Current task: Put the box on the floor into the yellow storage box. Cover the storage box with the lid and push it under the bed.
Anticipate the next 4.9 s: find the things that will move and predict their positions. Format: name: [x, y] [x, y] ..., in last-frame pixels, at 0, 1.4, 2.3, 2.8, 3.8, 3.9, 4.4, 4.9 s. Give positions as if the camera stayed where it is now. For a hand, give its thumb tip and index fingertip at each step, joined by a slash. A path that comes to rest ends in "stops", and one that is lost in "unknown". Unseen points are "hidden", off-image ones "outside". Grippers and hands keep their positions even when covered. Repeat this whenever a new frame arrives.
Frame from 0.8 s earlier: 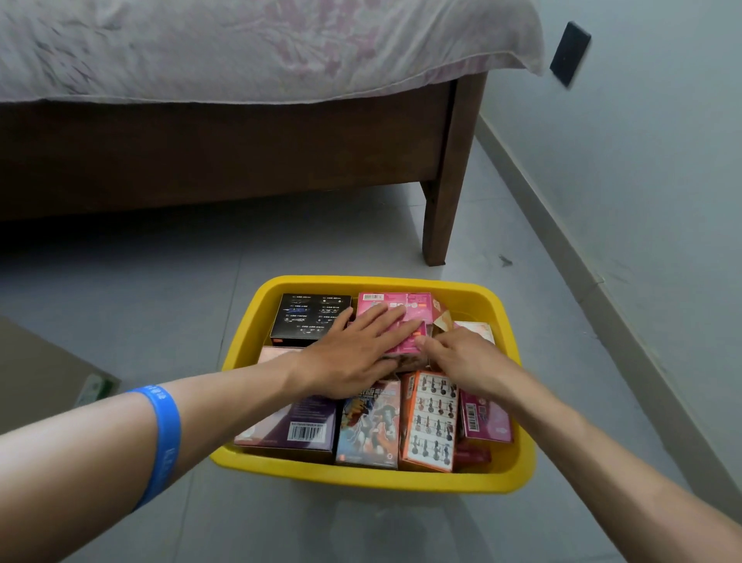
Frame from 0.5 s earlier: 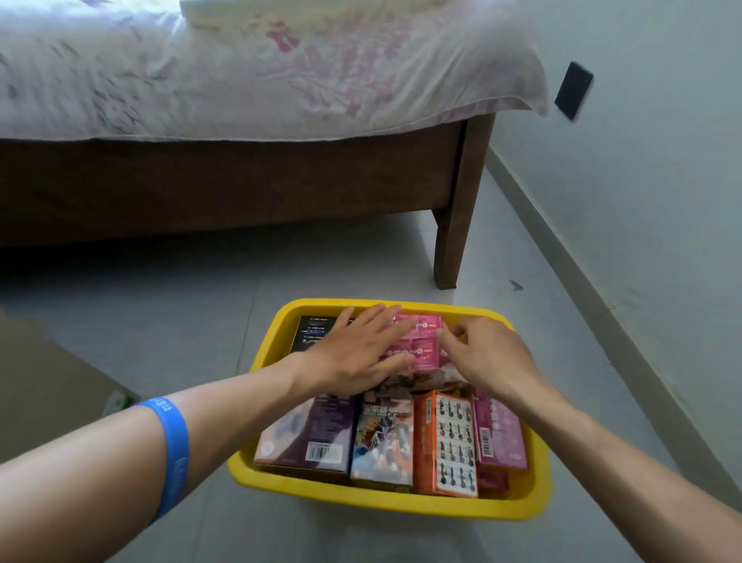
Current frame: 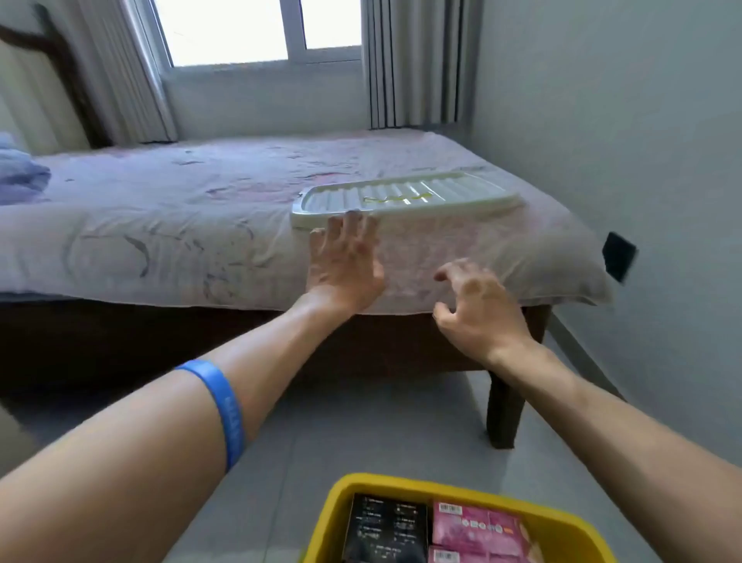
yellow plastic storage box: [458, 532] [458, 532] [458, 532] [458, 532] outside outside [415, 550] [393, 438]
white ribbed lid with yellow handle: [403, 196] outside outside outside outside outside [410, 488] [392, 390]
left hand: [372, 258]/[370, 216] outside/[346, 550] outside outside outside outside outside/[302, 553] [313, 443]/[308, 413]
right hand: [437, 296]/[435, 267] outside/[430, 550] outside outside outside outside outside/[523, 544] [478, 467]/[472, 422]

